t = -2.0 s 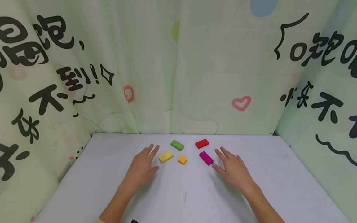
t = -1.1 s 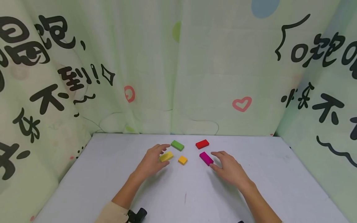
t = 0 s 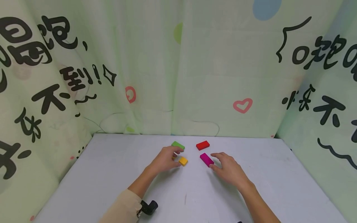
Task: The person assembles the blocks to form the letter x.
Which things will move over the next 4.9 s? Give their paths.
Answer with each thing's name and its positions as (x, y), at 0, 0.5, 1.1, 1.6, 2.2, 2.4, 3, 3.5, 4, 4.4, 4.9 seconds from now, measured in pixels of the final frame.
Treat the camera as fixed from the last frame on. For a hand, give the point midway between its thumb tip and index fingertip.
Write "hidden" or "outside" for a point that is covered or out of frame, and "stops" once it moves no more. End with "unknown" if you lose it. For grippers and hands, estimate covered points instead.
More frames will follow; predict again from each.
small orange-yellow square block: (183, 161) (183, 161) (183, 161) (183, 161) (183, 163) (183, 163) (182, 167) (183, 171) (184, 176) (186, 181) (188, 187)
left hand: (187, 157) (190, 158) (192, 160) (191, 160) (190, 162) (190, 163) (189, 167) (190, 172) (192, 178) (193, 182) (196, 188)

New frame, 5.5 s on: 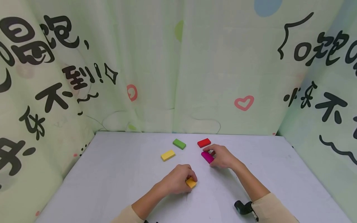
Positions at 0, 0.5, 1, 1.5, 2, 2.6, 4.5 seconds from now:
left hand: (198, 185) (199, 185) (199, 185) (195, 185) (193, 189) (193, 194) unknown

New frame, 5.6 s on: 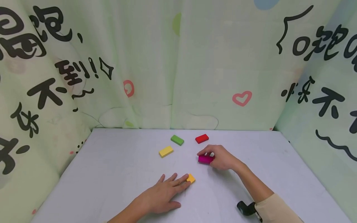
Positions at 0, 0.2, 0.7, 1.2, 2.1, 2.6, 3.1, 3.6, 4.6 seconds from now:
magenta rectangular block: (206, 159) (205, 161) (206, 166) (206, 172) (203, 183) (202, 186) (200, 188) stops
right hand: (208, 158) (208, 159) (208, 164) (207, 170) (206, 181) (205, 184) (202, 187) stops

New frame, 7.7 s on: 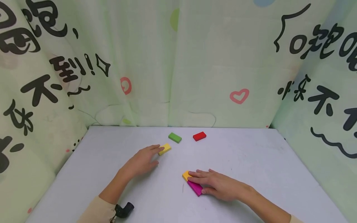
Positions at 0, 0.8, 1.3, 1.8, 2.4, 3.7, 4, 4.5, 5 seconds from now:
yellow rectangular block: (164, 149) (164, 149) (164, 149) (164, 149) (164, 149) (163, 151) (163, 152) (164, 156) (166, 161)
left hand: (166, 154) (170, 149) (171, 148) (172, 148) (172, 149) (170, 152) (170, 153) (172, 157) (174, 161)

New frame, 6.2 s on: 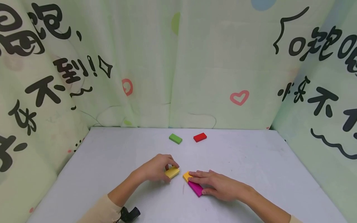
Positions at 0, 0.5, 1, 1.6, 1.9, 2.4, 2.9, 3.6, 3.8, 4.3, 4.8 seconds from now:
yellow rectangular block: (172, 172) (173, 177) (173, 180) (175, 182) (177, 183) (177, 184) stops
left hand: (181, 174) (181, 178) (182, 180) (184, 183) (186, 184) (186, 185) (183, 185) stops

